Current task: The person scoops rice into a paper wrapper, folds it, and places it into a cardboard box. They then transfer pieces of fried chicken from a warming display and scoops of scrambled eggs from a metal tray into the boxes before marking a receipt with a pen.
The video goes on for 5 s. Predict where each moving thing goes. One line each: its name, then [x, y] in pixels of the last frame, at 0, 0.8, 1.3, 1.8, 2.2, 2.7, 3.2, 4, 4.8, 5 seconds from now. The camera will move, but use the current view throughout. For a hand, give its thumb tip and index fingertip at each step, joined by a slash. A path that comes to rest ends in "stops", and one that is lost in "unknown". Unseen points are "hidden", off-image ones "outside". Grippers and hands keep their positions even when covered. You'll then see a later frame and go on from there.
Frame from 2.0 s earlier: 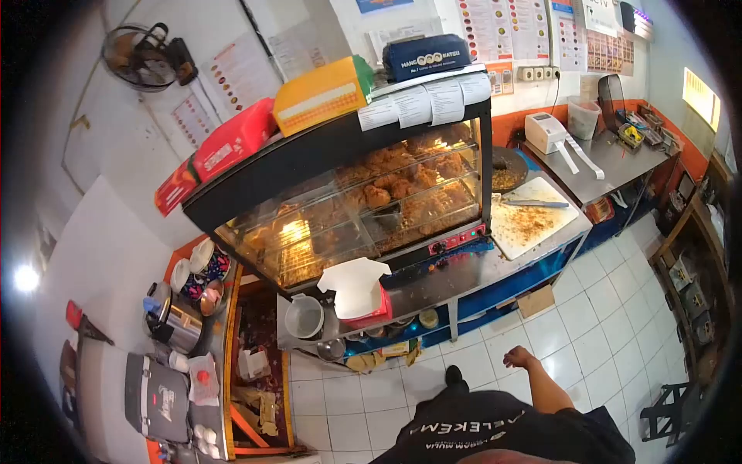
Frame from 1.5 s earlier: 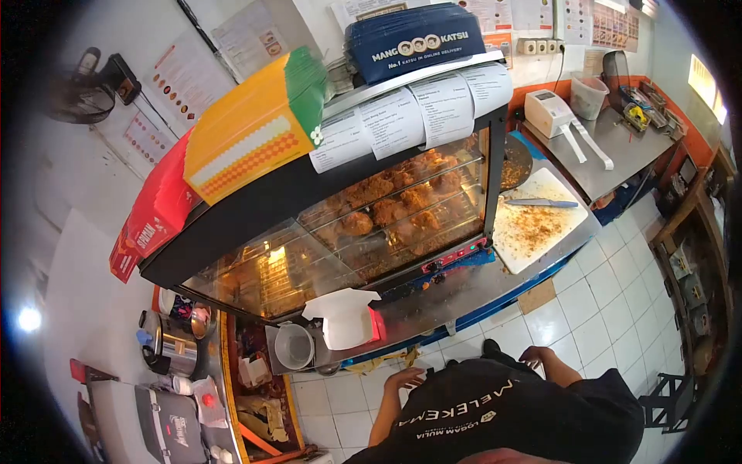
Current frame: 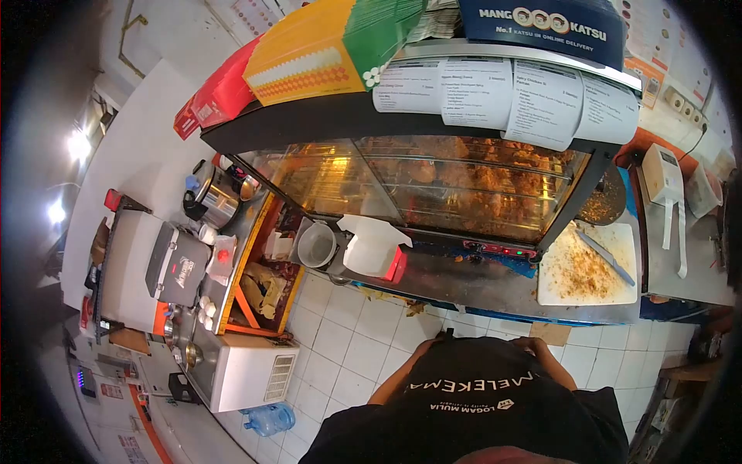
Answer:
left hand: [443, 345]/[449, 342] [454, 350]/[460, 347] [450, 352]/[458, 348] [444, 368]/[449, 358] [462, 351]/[464, 349] [435, 361]/[436, 366] [413, 378]/[413, 379] [349, 392]/[354, 392] [274, 364]/[278, 363] [270, 357]/[274, 355]
right hand: [506, 346]/[505, 351] [510, 348]/[513, 357] [509, 350]/[510, 359] [505, 353]/[508, 362] [512, 358]/[512, 362] [513, 356]/[516, 366] [491, 367]/[497, 368] [379, 366]/[386, 366] [278, 298]/[284, 296] [263, 287]/[269, 285]

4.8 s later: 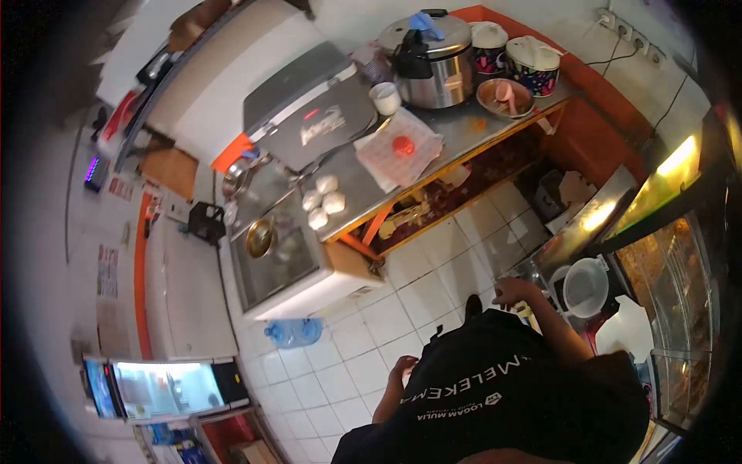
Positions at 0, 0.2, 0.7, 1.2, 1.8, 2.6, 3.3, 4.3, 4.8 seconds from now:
red plastic-lined rice mold cup: [402, 146] [402, 146] [402, 146] [405, 149] [373, 144] [477, 87] [519, 76] [524, 81] [519, 76]
white rice paddle: hidden hidden [534, 43] [534, 43] [535, 46] outside [535, 14] [536, 47] [534, 59]
white rice cooker lid: [533, 52] [533, 52] [533, 52] [533, 52] [526, 47] [527, 13] [528, 17] stops
left hand: [414, 360]/[418, 360] [402, 336]/[407, 334] [396, 176]/[390, 170] [412, 154]/[399, 139] [379, 138]/[361, 140] [470, 78]/[465, 86] [514, 69]/[513, 77] [516, 75]/[517, 82] [509, 69]/[512, 79]
right hand: [495, 303]/[500, 301] [472, 260]/[477, 260] [486, 142]/[484, 144] [551, 52]/[546, 43] [541, 50]/[538, 40] outside [545, 18]/[548, 20] [543, 51]/[545, 51] [536, 63]/[542, 64]

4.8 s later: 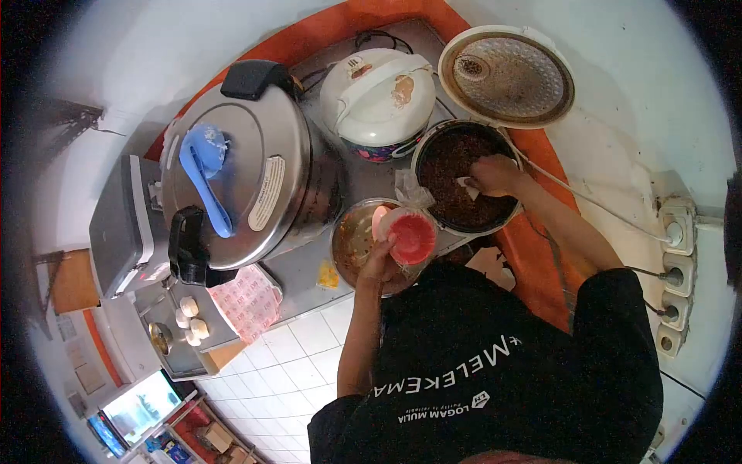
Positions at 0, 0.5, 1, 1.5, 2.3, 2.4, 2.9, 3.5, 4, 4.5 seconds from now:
red plastic-lined rice mold cup: [410, 237] [411, 235] [412, 218] [469, 182] [470, 177] [465, 178] [440, 171] [398, 217] [402, 213] [401, 209]
white rice paddle: [468, 184] [456, 191] [489, 186] [487, 182] [482, 186] [479, 190] [501, 169] [469, 166] [462, 169] [453, 175]
portion of red rice: hidden hidden [468, 184] [471, 177] [477, 165] [473, 168] [441, 170] [398, 217] [402, 213] [401, 209]
left hand: [387, 233]/[399, 224] [388, 230]/[401, 221] [393, 207]/[394, 200] [457, 149]/[486, 160] [444, 164]/[459, 153] [439, 164]/[453, 152] [413, 161]/[433, 150] [373, 209]/[395, 197] [377, 198]/[400, 190] [375, 193]/[398, 188]
right hand: [472, 181]/[485, 179] [468, 194]/[478, 191] [494, 178]/[505, 184] [504, 231]/[499, 201] [495, 234]/[495, 208] [497, 230]/[493, 206] [524, 200]/[514, 199] [478, 161]/[488, 165] [464, 162]/[481, 171] [454, 174]/[468, 179]

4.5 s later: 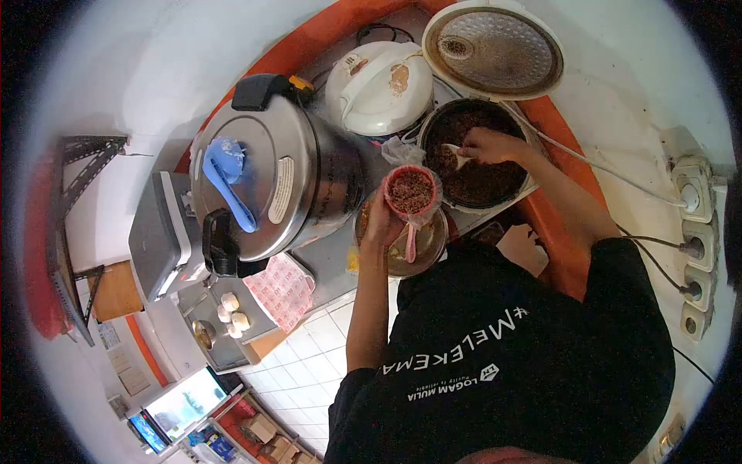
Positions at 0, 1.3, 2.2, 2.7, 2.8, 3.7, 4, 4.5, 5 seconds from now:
red plastic-lined rice mold cup: [410, 191] [473, 160] [468, 146] [473, 151] [471, 152] [382, 254] [298, 296] [269, 291] [263, 291]
white rice paddle: [458, 154] [484, 159] [510, 133] [485, 151] [493, 137] [485, 163] stops
portion of red rice: [410, 191] hidden [467, 141] [469, 149] [470, 150] [384, 253] [300, 296] [282, 293] [268, 292]
left hand: [383, 179]/[406, 172] [456, 134]/[474, 132] [444, 131]/[469, 123] [447, 133]/[468, 123] [449, 134]/[472, 125] [353, 255]/[359, 240] [295, 322]/[283, 314] [286, 328]/[284, 322] [287, 324]/[286, 318]
right hand: [459, 153]/[476, 156] [518, 207]/[511, 178] [537, 173]/[527, 174] [526, 166]/[524, 188] [530, 158]/[528, 181] [399, 226]/[372, 235] [294, 283]/[294, 281] [279, 298]/[260, 291] [271, 298]/[259, 286]

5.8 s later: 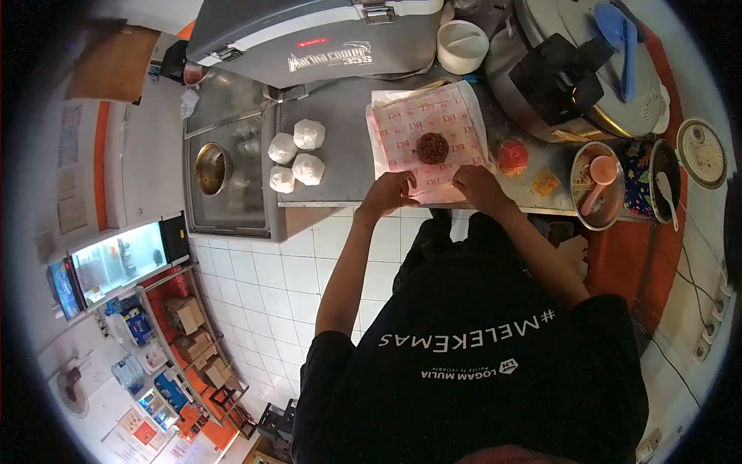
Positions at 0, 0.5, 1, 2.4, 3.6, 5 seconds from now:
pink printed paper wrapper: [431, 145] [429, 134] [435, 133] [431, 138] [431, 149] [414, 145]
left hand: [416, 196]/[410, 190] [410, 181]/[408, 187] [397, 139]/[390, 126] [418, 132]/[418, 125] [414, 151]/[409, 145] [405, 141]/[407, 139]
right hand: [456, 189]/[459, 184] [458, 174]/[461, 171] [467, 139]/[469, 122] [436, 171]/[421, 145] [443, 135]/[445, 128] [426, 159]/[407, 131]

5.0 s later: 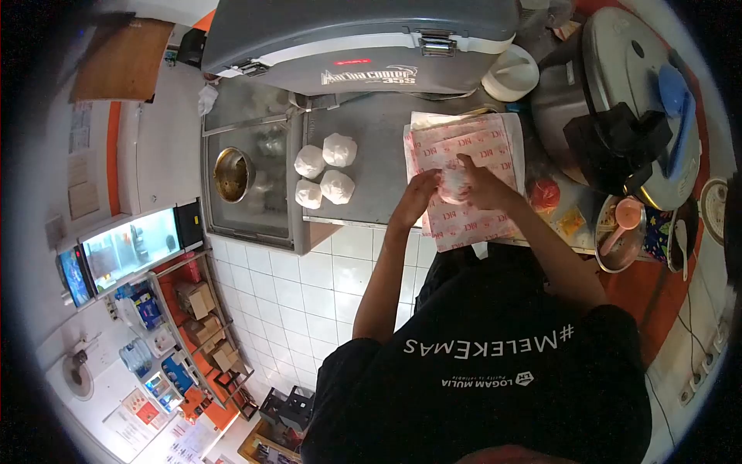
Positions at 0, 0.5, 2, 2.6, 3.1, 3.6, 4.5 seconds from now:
red plastic-lined rice mold cup: [544, 194] [544, 194] [608, 220] [623, 243] [637, 254] [630, 244] [627, 225]
white rice paddle: [681, 239] [681, 239] [680, 237] [682, 231] [670, 244] [672, 233] [664, 230]
pink printed paper wrapper: [453, 184] [415, 220] [454, 187] stops
left hand: [445, 180]/[446, 176] [425, 211]/[432, 183] [649, 226]/[651, 229] [657, 242]/[656, 244] [666, 250]/[666, 253] [665, 241]/[667, 247] [664, 225]/[665, 229]
right hand: [464, 199]/[447, 166] [430, 224]/[415, 193] [685, 253]/[685, 251] [691, 250]/[692, 247] [680, 249]/[679, 247] [678, 240]/[678, 241] [669, 236]/[667, 236]

